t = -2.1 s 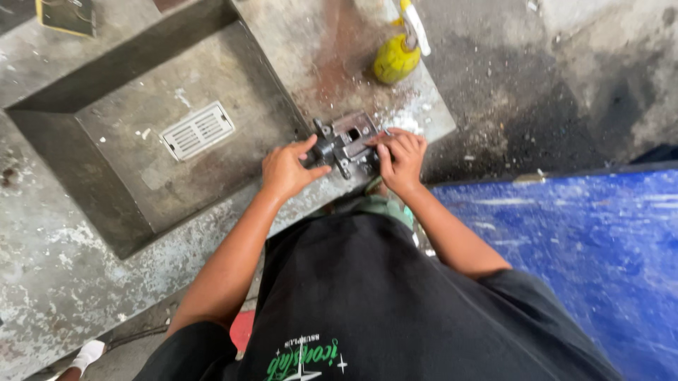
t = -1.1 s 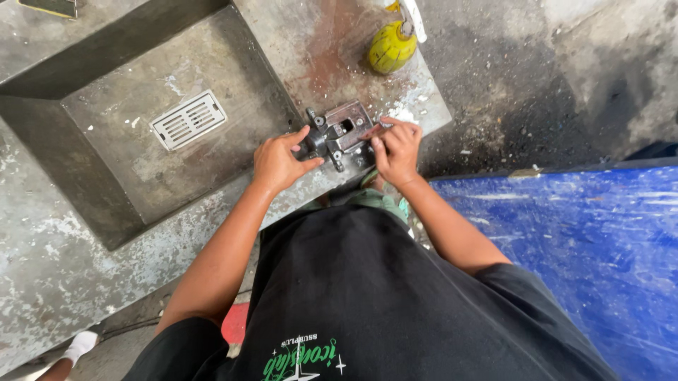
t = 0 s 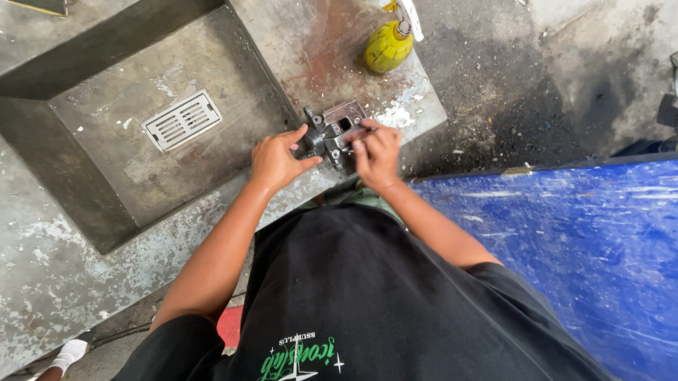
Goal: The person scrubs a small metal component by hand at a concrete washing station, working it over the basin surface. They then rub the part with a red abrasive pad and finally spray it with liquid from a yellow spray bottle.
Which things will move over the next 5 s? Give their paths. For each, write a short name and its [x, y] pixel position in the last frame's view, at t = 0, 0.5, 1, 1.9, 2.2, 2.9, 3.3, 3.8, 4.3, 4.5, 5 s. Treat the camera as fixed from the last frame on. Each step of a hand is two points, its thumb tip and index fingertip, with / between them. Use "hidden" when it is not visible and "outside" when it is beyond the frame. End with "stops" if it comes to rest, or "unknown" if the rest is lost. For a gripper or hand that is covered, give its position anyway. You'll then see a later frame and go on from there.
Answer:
red abrasive pad: [352, 138] [358, 137] [350, 142] [362, 120] [361, 120] [361, 125] [364, 132] [359, 118] [364, 128] [361, 117] [360, 123]
left hand: [322, 161]/[308, 124] [323, 162]/[308, 124] [320, 163]/[306, 127] [322, 165]/[306, 127] [325, 167]/[313, 129] [349, 170]/[317, 107] [349, 170]/[325, 112] [347, 166]/[323, 110] stops
right hand: [357, 136]/[352, 138] [355, 143]/[354, 144] [355, 141]/[354, 140] [359, 117]/[353, 103] [358, 120]/[353, 103] [363, 130]/[359, 112] stops

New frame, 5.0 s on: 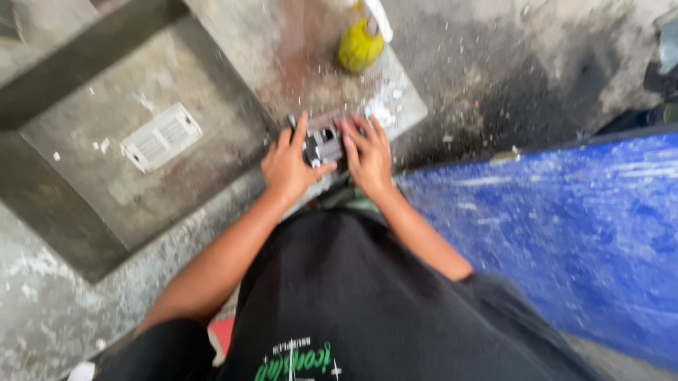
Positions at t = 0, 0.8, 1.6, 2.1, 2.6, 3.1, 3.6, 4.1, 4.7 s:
red abrasive pad: [342, 125] [347, 138] [346, 137] [367, 124] [355, 113] [340, 112] [338, 120] [360, 108] [336, 112]
right hand: [344, 131]/[338, 115] [347, 132]/[341, 115] [343, 133]/[338, 117] [374, 109]/[360, 117] [353, 112]/[356, 106] [338, 122]/[340, 103] [336, 132]/[336, 110] [359, 107]/[358, 86] [332, 129]/[334, 100]

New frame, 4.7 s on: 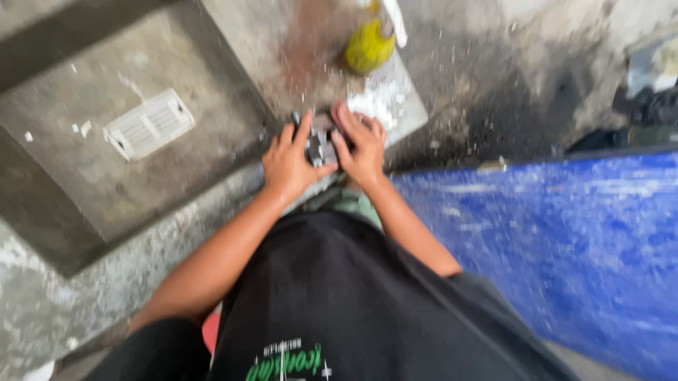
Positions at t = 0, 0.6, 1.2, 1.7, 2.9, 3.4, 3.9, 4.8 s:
red abrasive pad: [337, 112] [351, 120] [352, 127] [349, 137] [337, 114] [345, 127] [338, 123] [338, 140]
left hand: [336, 168]/[311, 109] [335, 169]/[310, 111] [337, 168]/[310, 110] [335, 168]/[310, 108] [336, 160]/[303, 107] [334, 168]/[301, 116] [331, 171]/[298, 119] [330, 174]/[295, 123]
right hand: [332, 129]/[336, 100] [347, 127]/[345, 102] [356, 125]/[348, 108] [348, 132]/[340, 111] [339, 122]/[330, 103] [341, 123]/[332, 104] [341, 134]/[332, 118] [339, 140]/[329, 124]

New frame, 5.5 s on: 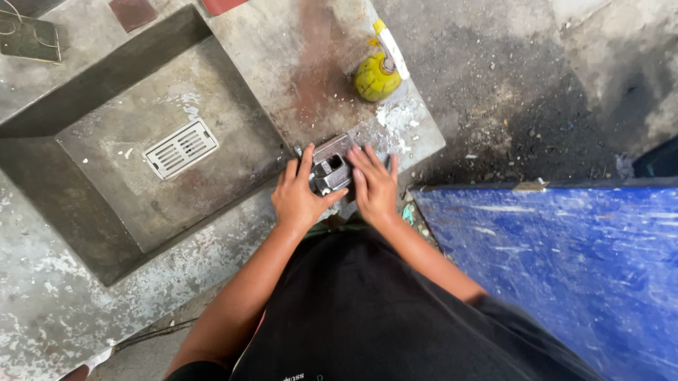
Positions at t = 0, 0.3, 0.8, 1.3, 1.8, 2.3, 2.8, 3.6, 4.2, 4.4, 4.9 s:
red abrasive pad: [351, 157] [353, 166] [342, 137] [352, 164] [349, 154] [346, 136] [362, 161] [362, 158] [355, 143] [361, 149] [354, 136]

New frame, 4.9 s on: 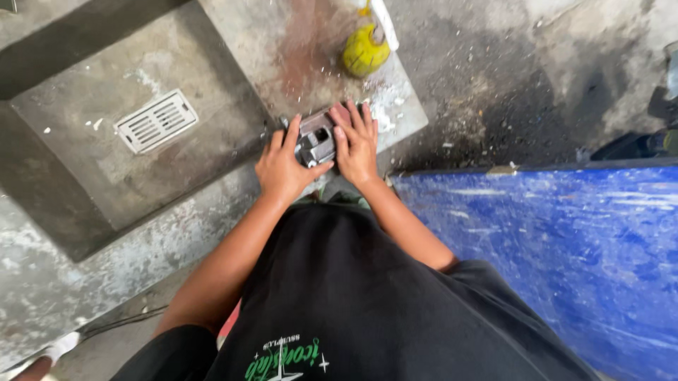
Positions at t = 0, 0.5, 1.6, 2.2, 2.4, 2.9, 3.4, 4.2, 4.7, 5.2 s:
red abrasive pad: [339, 113] [349, 137] [347, 118] [349, 139] [338, 116] [336, 119] [346, 125] [327, 119] [326, 121] [315, 122]
left hand: [331, 163]/[299, 113] [330, 170]/[295, 115] [332, 167]/[296, 114] [334, 168]/[300, 116] [333, 167]/[300, 114] [332, 166]/[300, 114] [333, 167]/[299, 113] [331, 169]/[298, 112] [333, 167]/[277, 107] [331, 158]/[278, 105]
right hand: [339, 130]/[332, 109] [339, 133]/[333, 111] [346, 125]/[339, 105] [348, 142]/[342, 123] [343, 134]/[336, 117] [340, 132]/[332, 110] [338, 126]/[330, 107] [330, 126]/[322, 116] [323, 131]/[315, 125] [321, 126]/[317, 121]

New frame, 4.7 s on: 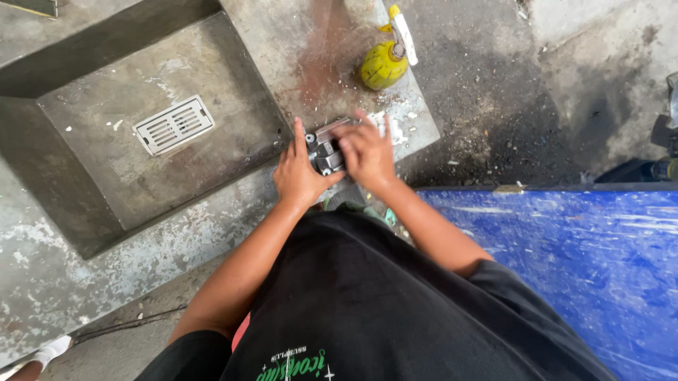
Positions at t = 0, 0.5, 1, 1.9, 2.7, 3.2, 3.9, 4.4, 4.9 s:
red abrasive pad: [339, 131] [328, 132] [344, 127] [327, 133] [343, 125] [324, 133] [327, 132] [341, 124] [324, 131]
left hand: [342, 177]/[292, 116] [341, 168]/[293, 114] [341, 173]/[293, 114] [337, 174]/[294, 113] [343, 171]/[293, 113] [341, 163]/[295, 110] [340, 174]/[295, 115] stops
right hand: [335, 141]/[328, 135] [334, 136]/[330, 132] [337, 135]/[328, 126] [331, 136]/[323, 128] [338, 128]/[332, 121] [328, 132]/[320, 123] [330, 134]/[321, 130] [337, 133]/[331, 126] [330, 134]/[320, 125]

